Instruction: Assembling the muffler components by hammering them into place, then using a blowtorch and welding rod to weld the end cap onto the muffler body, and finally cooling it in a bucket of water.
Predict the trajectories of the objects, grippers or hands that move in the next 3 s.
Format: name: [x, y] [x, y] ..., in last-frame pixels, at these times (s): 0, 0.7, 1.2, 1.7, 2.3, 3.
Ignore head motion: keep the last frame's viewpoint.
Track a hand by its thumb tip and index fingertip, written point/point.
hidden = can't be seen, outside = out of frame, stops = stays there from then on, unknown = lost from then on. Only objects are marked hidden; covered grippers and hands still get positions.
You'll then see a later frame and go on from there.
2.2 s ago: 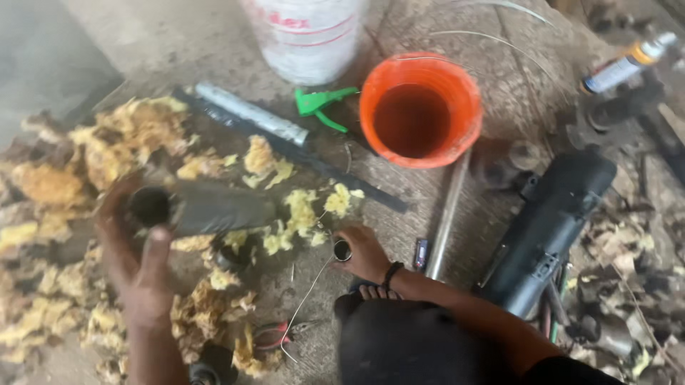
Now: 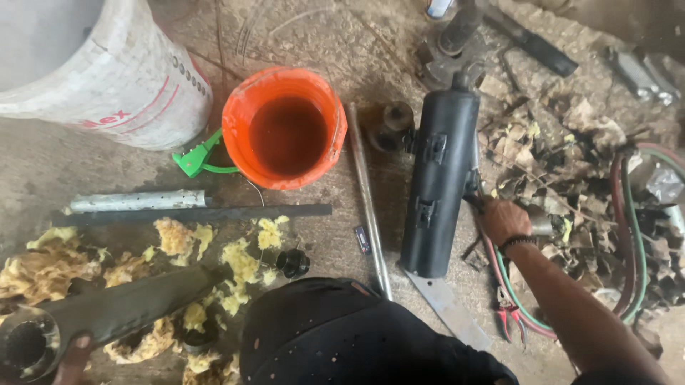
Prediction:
grey metal muffler core tube: [107, 310] [106, 323] [103, 313] [73, 370] [75, 366] [116, 330]
metal hammer: [477, 197] [501, 220] [429, 182] [300, 115] [166, 268] [332, 229]
left hand: [70, 327]/outside [95, 337]/outside [163, 314]/[45, 319] [142, 363]/[23, 362] [134, 356]/[39, 351] [164, 333]/[164, 344]
right hand: [481, 226]/[486, 223] [540, 240]/[535, 233] unknown

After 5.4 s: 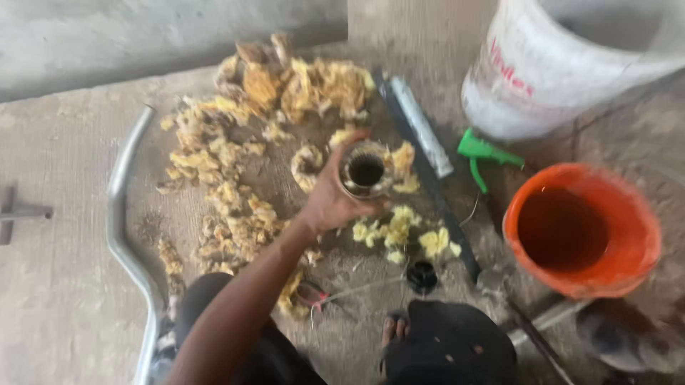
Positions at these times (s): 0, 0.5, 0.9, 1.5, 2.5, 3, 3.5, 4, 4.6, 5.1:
grey metal muffler core tube: [365, 173] [367, 177] [364, 183] [326, 192] [342, 205] [342, 208] [343, 210] stops
metal hammer: [514, 308] [514, 308] [514, 308] [514, 308] [497, 291] [529, 46] [365, 38] [374, 35] [352, 124] [397, 111]
dark cylindrical steel punch: hidden [441, 183] [349, 183] [313, 146] [343, 125] [348, 128] [356, 135] [355, 138] [355, 145] [361, 142]
left hand: [388, 215]/[370, 142] [389, 224]/[371, 147] [387, 222]/[366, 146] [367, 211]/[363, 139] [373, 185]/[368, 133] [376, 187]/[370, 132] [381, 194]/[375, 136] stops
right hand: [643, 300]/[643, 264] [470, 238]/[452, 156] [387, 213]/[393, 195] [329, 196]/[320, 136] [508, 321]/[508, 316] [542, 144]/[541, 154] [413, 118]/[468, 159] [426, 130]/[456, 159] [410, 162]/[419, 177] [430, 165]/[461, 198]

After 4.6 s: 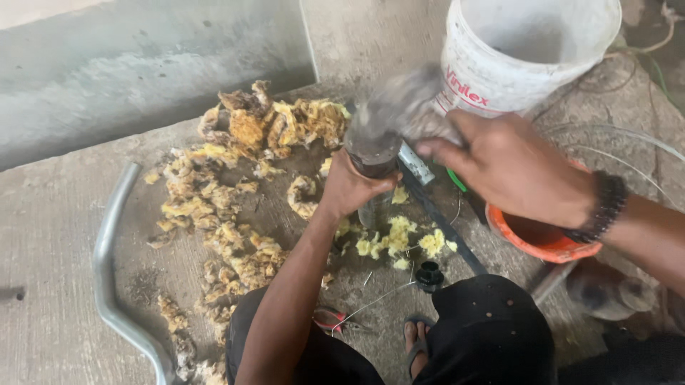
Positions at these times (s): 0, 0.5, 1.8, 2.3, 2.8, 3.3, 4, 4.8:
grey metal muffler core tube: [371, 210] [372, 206] [390, 203] [407, 199] [403, 189] [392, 187] [372, 173] [379, 164]
metal hammer: [409, 110] [434, 99] [476, 243] [478, 260] stops
dark cylindrical steel punch: [372, 148] [378, 144] [377, 152] [412, 172] [356, 246] [365, 294] stops
left hand: [400, 186]/[382, 140] [400, 187]/[381, 141] [412, 185]/[383, 134] [442, 200]/[408, 152] [382, 273]/[362, 229] [379, 305]/[372, 286] [388, 210]/[378, 185] [387, 200]/[385, 187]
right hand: [445, 137]/[449, 151] [456, 140]/[481, 162] [478, 269]/[491, 260] [382, 224]/[399, 172] [390, 224]/[396, 179] [380, 222]/[401, 164] [378, 214]/[401, 159] [394, 196]/[396, 187]

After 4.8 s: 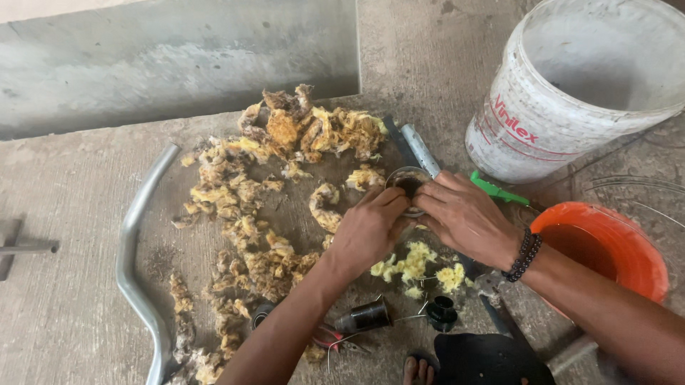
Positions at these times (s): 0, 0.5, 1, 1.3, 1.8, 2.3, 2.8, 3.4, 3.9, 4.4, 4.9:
grey metal muffler core tube: [408, 190] [408, 192] [408, 235] [424, 262] [419, 259] [398, 233] [388, 227] [392, 221] [385, 224] [348, 209] [316, 209]
small black end cap: [441, 313] [441, 313] [441, 313] [441, 313] [441, 313] [439, 316] [478, 282] [463, 209] [395, 221] [436, 198] [455, 196]
left hand: [410, 228]/[411, 215] [409, 227]/[412, 215] [411, 274]/[404, 211] [426, 298]/[423, 232] [420, 296]/[415, 234] [421, 269]/[379, 210] [417, 268]/[373, 198] [403, 264]/[384, 201] [404, 264]/[383, 203] [364, 239]/[342, 186] [308, 210]/[282, 183]
right hand: [418, 226]/[422, 217] [424, 225]/[417, 212] [442, 257]/[447, 210] [429, 255]/[429, 240] [445, 243]/[442, 226] [442, 319]/[463, 305] [493, 274]/[490, 269] [489, 228]/[483, 197] [405, 247]/[407, 204] [454, 206]/[469, 184] [469, 206]/[492, 184]

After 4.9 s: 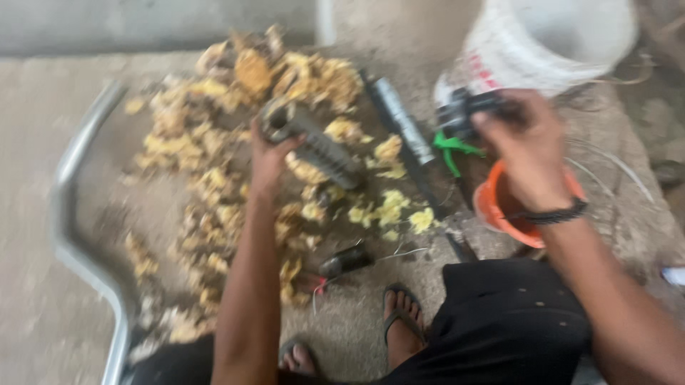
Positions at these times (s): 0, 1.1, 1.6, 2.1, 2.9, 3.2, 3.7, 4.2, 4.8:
grey metal muffler core tube: [310, 144] [380, 147] [407, 146] [411, 143] [377, 136] [383, 134] [365, 135] [365, 139] [365, 149]
small black end cap: [467, 112] [449, 256] [449, 256] [449, 256] hidden hidden hidden hidden hidden
black muffler body shell: hidden [604, 359] [585, 366] [571, 364] [680, 338] outside [589, 90] [507, 58] [495, 73]
left hand: [305, 143]/[272, 117] [362, 136]/[381, 122] [392, 140]/[403, 110] [406, 135]/[416, 116] [365, 145]/[361, 124] [381, 150]/[354, 103] [375, 165]/[346, 117] [376, 165]/[348, 117] [378, 178]/[343, 129]
right hand: [476, 124]/[496, 103] [522, 328]/[526, 310] [536, 361]/outside [535, 356]/outside outside/[662, 336] outside/[670, 252] [619, 130]/[569, 121] [554, 67]/[504, 64] [546, 64]/[496, 66]

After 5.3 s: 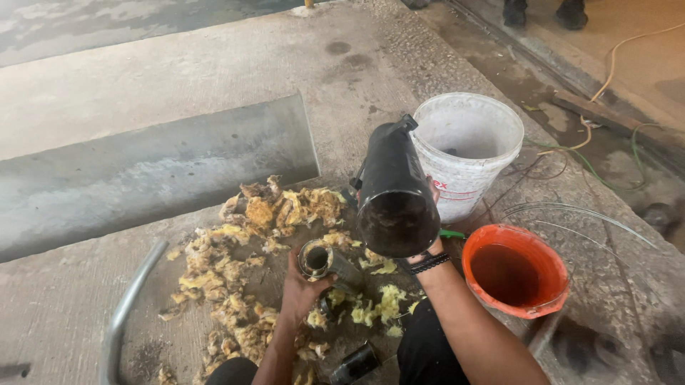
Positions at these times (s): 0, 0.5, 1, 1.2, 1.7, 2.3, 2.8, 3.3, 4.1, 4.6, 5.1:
grey metal muffler core tube: [326, 264] [326, 262] [327, 259] [326, 257] [332, 259] [341, 263] [347, 269] [298, 253] [328, 254] [335, 258] [337, 261]
black muffler body shell: [395, 188] [379, 210] [376, 212] [377, 213] hidden hidden hidden [393, 213] [389, 213] stops
left hand: [336, 280]/[307, 249] [338, 280]/[310, 251] [340, 279]/[310, 247] [341, 278]/[311, 244] [345, 288]/[325, 247] [351, 296]/[339, 248] [349, 298]/[340, 253] [275, 245]/[253, 235] [333, 271]/[316, 232] [352, 285]/[332, 243] [347, 294]/[335, 249]
right hand: [419, 177]/[393, 187] [399, 185]/[380, 198] [394, 184]/[378, 197] [391, 187]/[379, 198] unknown

